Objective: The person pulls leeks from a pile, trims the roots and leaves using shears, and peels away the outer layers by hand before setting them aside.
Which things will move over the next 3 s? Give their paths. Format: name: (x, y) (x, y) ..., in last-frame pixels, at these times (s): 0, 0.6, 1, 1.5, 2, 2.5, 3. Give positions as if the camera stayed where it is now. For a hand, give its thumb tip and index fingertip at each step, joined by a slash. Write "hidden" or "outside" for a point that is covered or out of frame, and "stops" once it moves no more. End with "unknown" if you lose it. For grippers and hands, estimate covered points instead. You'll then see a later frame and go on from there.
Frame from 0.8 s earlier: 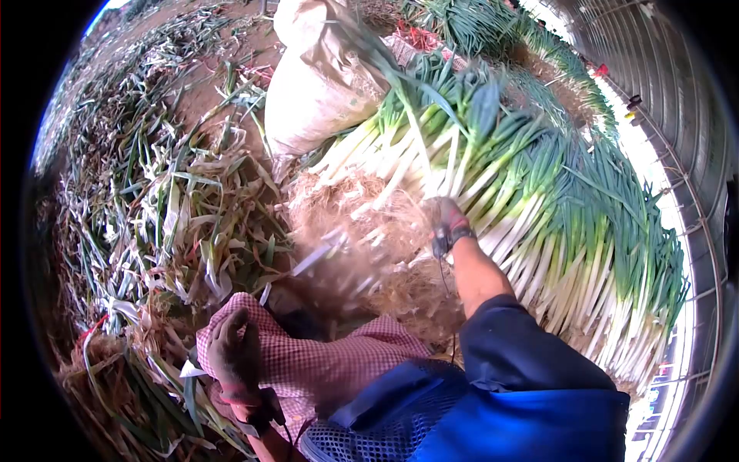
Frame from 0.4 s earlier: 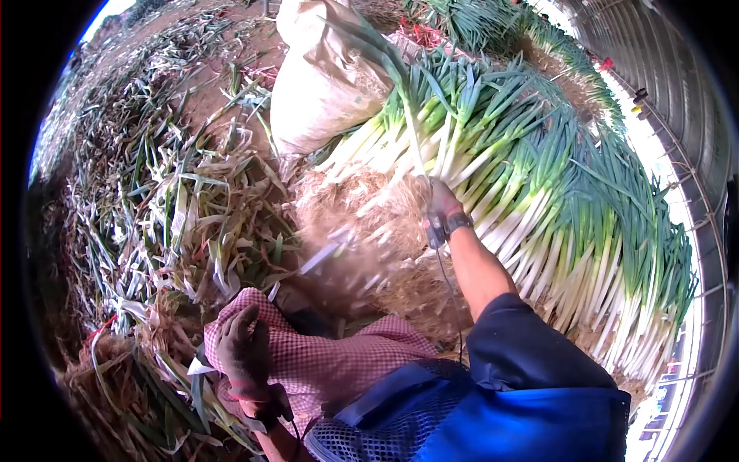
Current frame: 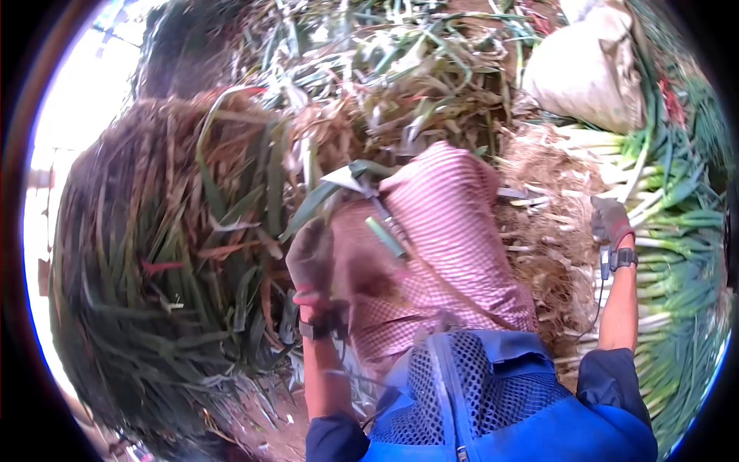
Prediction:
metal shears: (374, 199) (350, 193) (351, 175) (413, 122) hidden hidden hidden
loose green and white leek leaf: (338, 181) (324, 188) (315, 171) (384, 86) (373, 133) (373, 133) hidden
bunch of unpeeled leeks: hidden (320, 231) (320, 231) (320, 231) (321, 202) (287, 241) (292, 257)
single unpeeled leek: hidden hidden hidden hidden (344, 204) (339, 211) (315, 246)
left hand: (327, 229)/(320, 216) (320, 252)/(311, 245) (309, 226)/(297, 230) (290, 203)/(284, 199) (328, 204)/(317, 200) (298, 238)/(293, 225) (306, 257)/(304, 249)
right hand: (593, 196)/(592, 205) (358, 206)/(371, 181) (369, 187)/(374, 174) (397, 105)/(407, 98) (353, 191)/(347, 194) (332, 199)/(332, 196) (282, 236)/(284, 223)

